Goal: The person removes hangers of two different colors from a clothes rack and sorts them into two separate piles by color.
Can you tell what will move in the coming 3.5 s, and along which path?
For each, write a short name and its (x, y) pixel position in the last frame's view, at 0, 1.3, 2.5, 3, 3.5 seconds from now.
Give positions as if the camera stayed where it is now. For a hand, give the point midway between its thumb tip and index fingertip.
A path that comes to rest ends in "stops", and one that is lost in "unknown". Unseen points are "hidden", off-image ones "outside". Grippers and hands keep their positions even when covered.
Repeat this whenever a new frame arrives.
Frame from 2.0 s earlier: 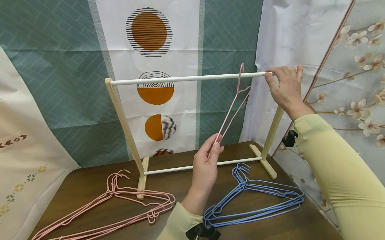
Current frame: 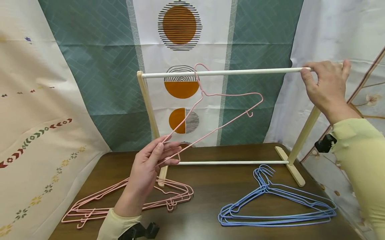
pink wire hanger: (208, 116) (174, 143) (147, 184) (137, 188) hidden
left hand: (166, 141) (121, 164) (91, 194) (81, 194) unknown

